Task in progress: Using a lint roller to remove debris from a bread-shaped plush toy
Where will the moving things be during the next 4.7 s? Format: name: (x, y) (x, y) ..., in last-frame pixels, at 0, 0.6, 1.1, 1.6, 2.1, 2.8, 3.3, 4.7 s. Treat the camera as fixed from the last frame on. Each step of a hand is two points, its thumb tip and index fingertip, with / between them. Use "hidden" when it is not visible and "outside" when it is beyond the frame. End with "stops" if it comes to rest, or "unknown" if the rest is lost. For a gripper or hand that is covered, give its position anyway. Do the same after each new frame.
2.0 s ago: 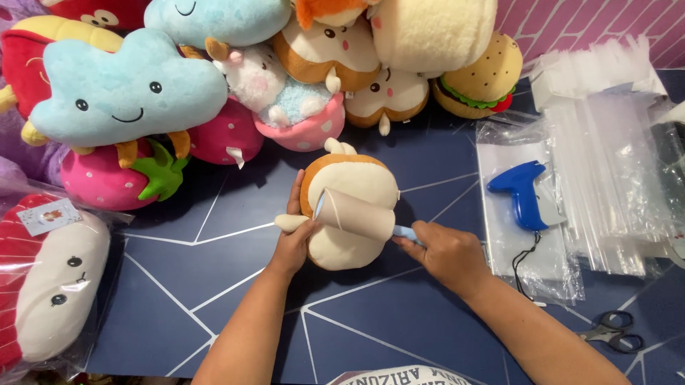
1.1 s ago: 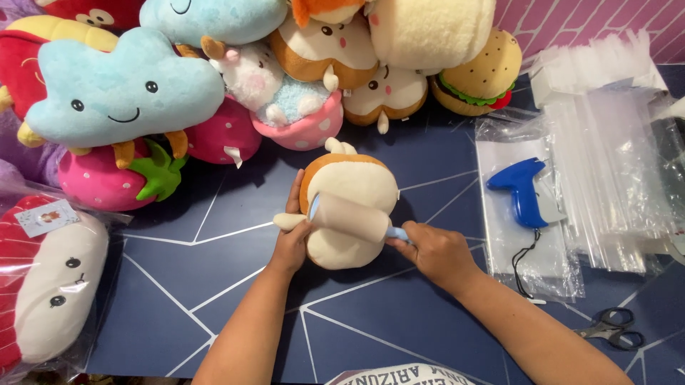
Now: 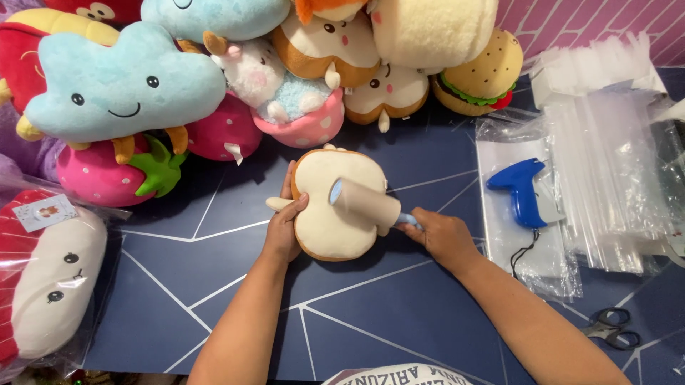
lint roller with blue handle: (371, 205) (364, 255) (348, 237) (356, 218) (391, 176) (377, 190) (381, 177) (348, 227)
left hand: (307, 195)/(293, 162) (304, 192)/(291, 163) (280, 192)/(293, 164) (278, 191)/(290, 168) (283, 184)/(294, 166) (289, 196)/(295, 168) (298, 201)/(305, 170) (291, 197)/(296, 168)
right hand: (402, 227)/(419, 228) (399, 254)/(418, 238) (387, 250)/(408, 234) (392, 241)/(410, 233) (409, 217)/(430, 226) (407, 222)/(426, 224) (410, 215)/(429, 216) (385, 245)/(403, 238)

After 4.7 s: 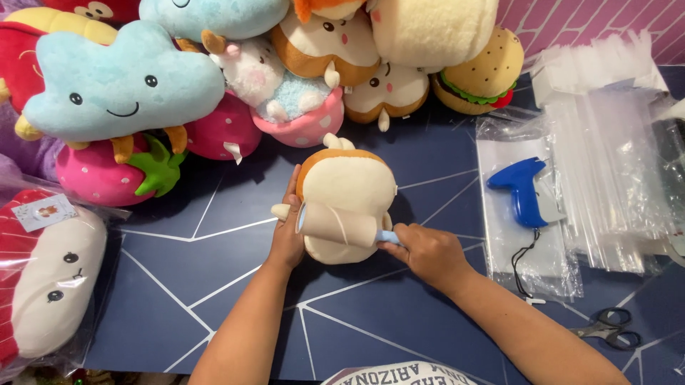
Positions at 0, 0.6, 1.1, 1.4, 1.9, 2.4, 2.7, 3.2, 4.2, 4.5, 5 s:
lint roller with blue handle: (347, 227) (375, 198) (370, 216) (374, 201) (369, 215) (368, 222) (379, 185) (383, 182) (383, 196) (389, 174) (375, 192)
left hand: (289, 197)/(295, 168) (283, 190)/(290, 166) (281, 184)/(290, 163) (280, 184)/(289, 163) (279, 182)/(286, 163) (279, 182)/(287, 163) (277, 183)/(286, 164) (281, 182)/(290, 164) (290, 198)/(298, 167) (294, 200)/(303, 168) (299, 205)/(309, 173)
right hand: (384, 245)/(402, 237) (406, 222)/(420, 224) (398, 228)/(417, 232) (403, 219)/(422, 227) (400, 227)/(416, 231) (398, 233)/(414, 233) (405, 213)/(419, 221) (406, 210)/(421, 221) (406, 224)/(422, 232) (412, 210)/(430, 225) (404, 221)/(423, 231)

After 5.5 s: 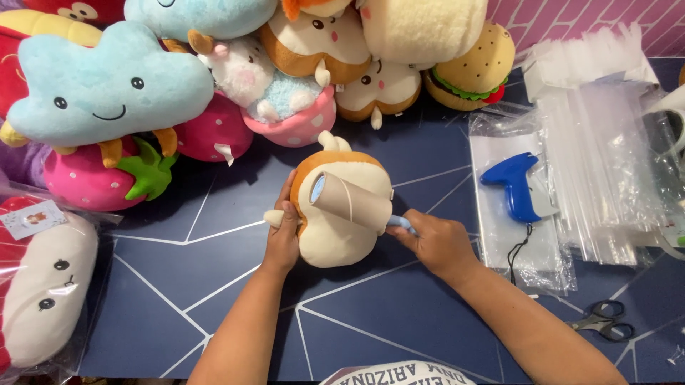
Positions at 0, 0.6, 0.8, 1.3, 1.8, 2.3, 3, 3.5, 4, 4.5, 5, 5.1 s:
bread-shaped plush toy: (339, 207) (333, 205) (331, 205) (354, 220) (358, 224) (353, 218) (354, 222) (357, 222) (354, 222) (356, 222) (318, 197) (320, 197)
lint roller with blue handle: (360, 205) (387, 168) (371, 191) (449, 153) (405, 188) (457, 156) (400, 183) (397, 174) (409, 169) (392, 179) (371, 181) (363, 190)
left hand: (283, 201)/(294, 170) (273, 194)/(282, 170) (273, 193)/(283, 168) (293, 203)/(303, 177) (307, 208)/(316, 177) (291, 203)/(302, 176) (304, 208)/(313, 176) (308, 212)/(318, 178) (305, 208)/(314, 176) (305, 208)/(315, 178) (262, 195)/(280, 180) (263, 194)/(284, 182)
right hand: (393, 226)/(412, 232) (407, 208)/(426, 222) (399, 218)/(415, 230) (399, 217)/(425, 216) (388, 216)/(412, 223) (414, 201)/(430, 212) (388, 220)/(408, 213) (397, 221)/(406, 224) (394, 222)/(408, 222) (393, 220)/(405, 220) (400, 213)/(402, 204) (392, 221)/(395, 210)

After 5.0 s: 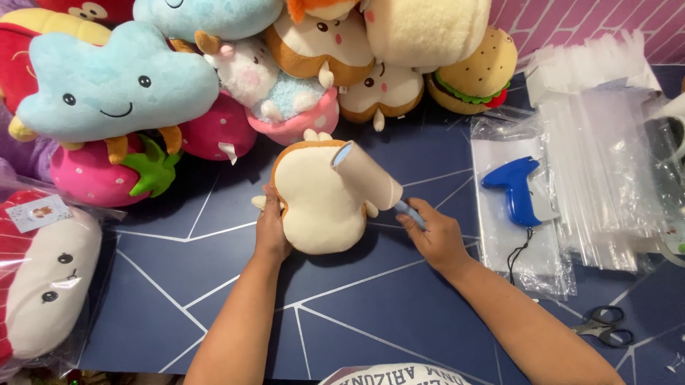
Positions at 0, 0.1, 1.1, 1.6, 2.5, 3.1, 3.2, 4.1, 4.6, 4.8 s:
bread-shaped plush toy: (320, 197) (322, 197) (328, 193) (324, 191) (330, 192) (328, 193) (326, 192) (340, 203) (357, 217) (359, 219)
lint roller with blue handle: (374, 182) (365, 191) (352, 241) (347, 239) (350, 209) (363, 208) (352, 220) (412, 157) (464, 142) (464, 144)
left hand: (265, 194)/(283, 180) (266, 193)/(287, 182) (269, 187)/(291, 175) (260, 187)/(269, 161) (272, 189)/(276, 160) (268, 181)/(282, 163) (267, 180)/(280, 162) (274, 187)/(295, 170) (298, 200)/(312, 173) (301, 203)/(315, 175)
right hand: (401, 215)/(404, 206) (393, 223)/(396, 211) (385, 244)/(394, 236) (381, 243)/(390, 233) (383, 230)/(387, 215) (389, 231)/(396, 222) (386, 235)/(393, 226) (419, 197)/(418, 221) (409, 207)/(433, 204) (407, 208)/(432, 206)

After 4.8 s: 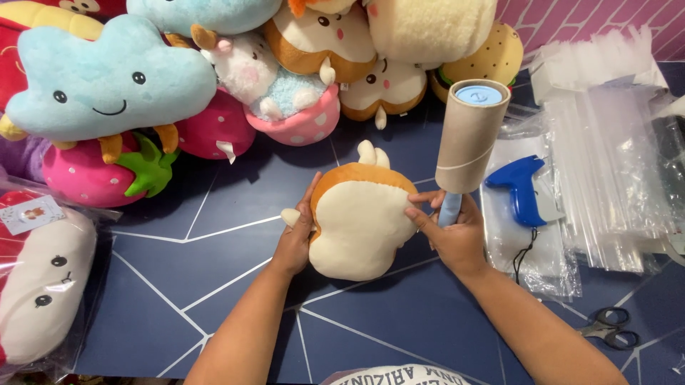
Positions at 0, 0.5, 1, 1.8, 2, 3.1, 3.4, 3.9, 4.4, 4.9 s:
bread-shaped plush toy: (360, 220) (347, 208) (331, 192) (330, 193) (328, 193) (322, 192) (322, 191) (331, 193) (337, 197) (336, 200)
lint roller with blue handle: (468, 144) (485, 133) (349, 218) (361, 196) (338, 247) (374, 193) (359, 222) (354, 233) (357, 197) (374, 170)
left hand: (301, 204)/(315, 175) (281, 193)/(303, 171) (263, 185)/(279, 164) (269, 186)/(281, 165) (264, 186)/(276, 168) (263, 185)/(288, 170) (260, 182)/(279, 163) (270, 190)/(277, 166) (281, 202)/(283, 168) (284, 206)/(286, 172)
right hand: (410, 209)/(434, 207) (436, 189)/(446, 198) (387, 239)/(388, 223) (392, 229)/(394, 209) (381, 251)/(383, 235) (399, 220)/(413, 228) (391, 234)/(406, 235) (385, 240)/(399, 239) (386, 233)/(397, 227) (404, 219)/(407, 202)

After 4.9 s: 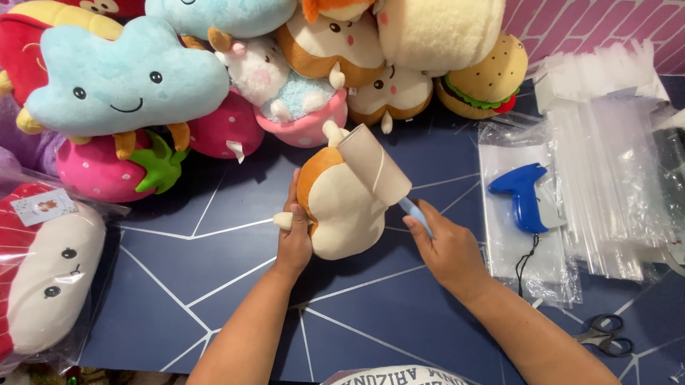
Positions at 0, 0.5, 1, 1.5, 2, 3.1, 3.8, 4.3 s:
bread-shaped plush toy: (342, 201) (344, 198) (335, 194) (332, 195) (331, 196) (344, 200) (331, 193) (330, 194)
lint roller with blue handle: (381, 172) (362, 198) (348, 244) (369, 213) (394, 178) (364, 196) (357, 233) (361, 246)
left hand: (292, 205)/(295, 172) (288, 200)/(291, 169) (278, 185)/(289, 169) (274, 183)/(299, 169) (274, 185)/(293, 169) (286, 199)/(296, 170) (272, 188)/(290, 171) (271, 185)/(289, 169)
right hand: (409, 221)/(413, 205) (395, 239)/(400, 222) (387, 256)/(402, 249) (401, 234)/(412, 234) (415, 215)/(423, 230) (394, 231)/(406, 233) (391, 245)/(411, 243) (393, 247)/(414, 241)

